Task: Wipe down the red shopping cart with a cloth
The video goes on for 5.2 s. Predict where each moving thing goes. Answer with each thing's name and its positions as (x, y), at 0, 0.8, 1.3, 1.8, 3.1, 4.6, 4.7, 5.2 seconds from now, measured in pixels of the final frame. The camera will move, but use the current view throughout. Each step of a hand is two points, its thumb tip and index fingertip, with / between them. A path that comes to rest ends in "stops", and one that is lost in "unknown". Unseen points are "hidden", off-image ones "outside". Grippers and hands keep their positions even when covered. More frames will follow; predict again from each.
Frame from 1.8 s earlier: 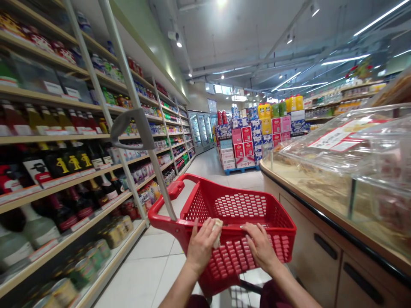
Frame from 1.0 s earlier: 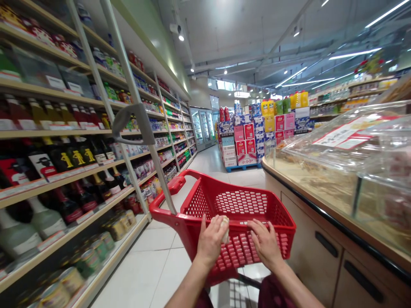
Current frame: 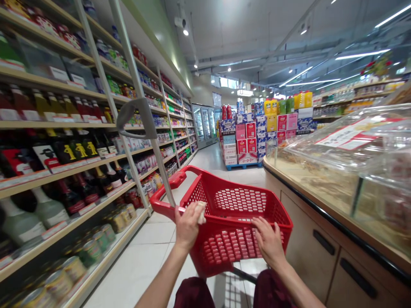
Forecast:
crumpled off-white cloth: (201, 211) (213, 217) (199, 209) (208, 213) (226, 221) (279, 219) (280, 219) (292, 223)
left hand: (200, 215)/(207, 206) (209, 216)/(217, 210) (200, 214)/(206, 206) (206, 217)/(212, 209) (215, 226)/(215, 210) (214, 217)/(217, 216) stops
right hand: (256, 230)/(251, 222) (259, 232)/(252, 222) (259, 232)/(252, 222) (258, 232)/(252, 222) (228, 224)/(223, 214) (282, 230)/(278, 215) (286, 229)/(280, 216) (298, 231)/(289, 217)

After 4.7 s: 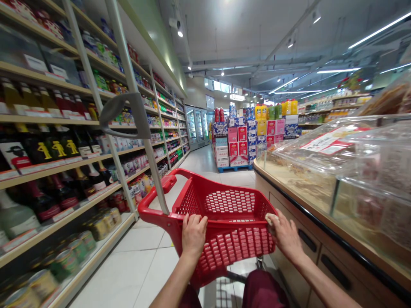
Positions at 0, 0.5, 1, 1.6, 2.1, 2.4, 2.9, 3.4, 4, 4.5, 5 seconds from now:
crumpled off-white cloth: (269, 220) (280, 223) (266, 225) (262, 225) (277, 214) (277, 223) (238, 234) (213, 249) (171, 236) (176, 218) (201, 212)
left hand: (205, 221)/(209, 220) (205, 222)/(210, 220) (206, 222)/(209, 218) (205, 222)/(209, 218) (206, 222)/(209, 218) (205, 223)/(209, 219) (232, 241)/(235, 240) (210, 251)/(213, 250) (165, 239)/(167, 220) (163, 244)/(170, 222) (177, 230)/(183, 215)
right hand: (274, 230)/(269, 217) (285, 231)/(277, 218) (268, 227)/(263, 215) (264, 228)/(262, 214) (278, 217)/(275, 206) (271, 237)/(268, 229) (244, 231)/(243, 220) (209, 259)/(205, 244) (173, 249)/(164, 247) (181, 235)/(172, 231) (205, 231)/(195, 225)

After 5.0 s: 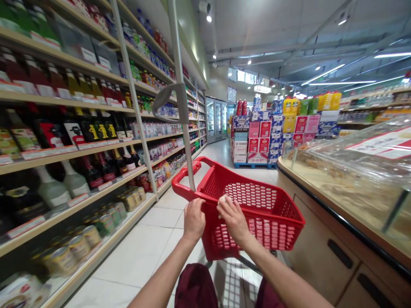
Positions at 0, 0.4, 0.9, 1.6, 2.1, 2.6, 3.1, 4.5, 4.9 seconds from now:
crumpled off-white cloth: (223, 202) (240, 209) (256, 236) (273, 234) (288, 235) (297, 218) (300, 230) (299, 251) (286, 219)
left hand: (200, 214)/(205, 201) (213, 209)/(218, 198) (222, 220)/(227, 204) (222, 222)/(227, 204) (222, 221)/(227, 204) (223, 222)/(227, 204) (223, 223)/(228, 205) stops
right hand: (226, 220)/(217, 213) (242, 228)/(233, 221) (257, 243)/(247, 235) (274, 244)/(263, 235) (292, 248)/(281, 236) (303, 242)/(291, 229) (300, 246)/(288, 236) (303, 235)/(293, 240) (282, 225)/(279, 216)

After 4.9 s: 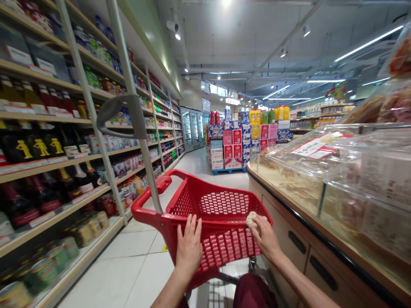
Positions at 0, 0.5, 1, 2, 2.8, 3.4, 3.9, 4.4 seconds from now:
crumpled off-white cloth: (252, 220) (251, 219) (242, 220) (234, 223) (240, 220) (248, 219) (221, 224) (206, 225)
left hand: (195, 239)/(200, 218) (198, 240)/(199, 219) (200, 242)/(201, 220) (203, 250)/(204, 224) (205, 248)/(205, 223) (205, 249)/(205, 224) (203, 249)/(204, 224) (192, 246)/(200, 224)
right hand: (249, 226)/(246, 218) (255, 229)/(247, 217) (248, 229)/(241, 217) (246, 233)/(235, 219) (252, 235)/(239, 220) (251, 232)/(243, 217) (233, 236)/(222, 220) (217, 237)/(205, 222)

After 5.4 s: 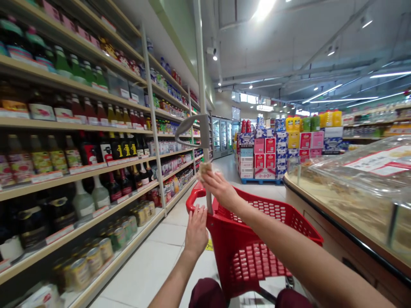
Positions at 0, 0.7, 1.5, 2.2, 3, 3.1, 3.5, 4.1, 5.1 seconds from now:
crumpled off-white cloth: (205, 169) (216, 247) (226, 247) (243, 245) (246, 253) (243, 255) (241, 225) (247, 244) (260, 245)
left hand: (200, 227)/(207, 209) (198, 230)/(207, 210) (208, 238)/(216, 219) (241, 260)/(237, 243) (247, 260)/(246, 257) (247, 263)/(246, 258) (233, 238)/(235, 230) (247, 252)/(245, 244) (238, 253)/(246, 241)
right hand: (210, 189)/(199, 183) (218, 262)/(209, 254) (231, 252)/(222, 245) (254, 251)/(245, 236) (242, 259)/(240, 240) (242, 262)/(239, 244) (249, 235)/(241, 228) (251, 242)/(247, 234) (261, 256)/(254, 247)

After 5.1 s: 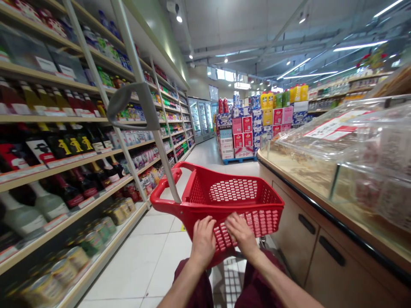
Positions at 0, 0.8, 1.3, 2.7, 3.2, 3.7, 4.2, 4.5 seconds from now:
crumpled off-white cloth: (230, 222) (238, 216) (233, 221) (275, 220) (257, 212) (243, 205) (233, 224) (224, 216)
left hand: (209, 235)/(216, 222) (229, 222)/(227, 210) (236, 219)/(239, 220) (225, 225)/(229, 206) (222, 224)/(229, 207) (213, 242)/(218, 223) (208, 244)/(213, 224) (199, 247)/(207, 226)
right hand: (231, 232)/(224, 225) (244, 212)/(239, 203) (237, 229)/(233, 213) (281, 227)/(270, 217) (262, 227)/(254, 217) (250, 227)/(242, 217) (236, 233)/(228, 225) (230, 233)/(221, 224)

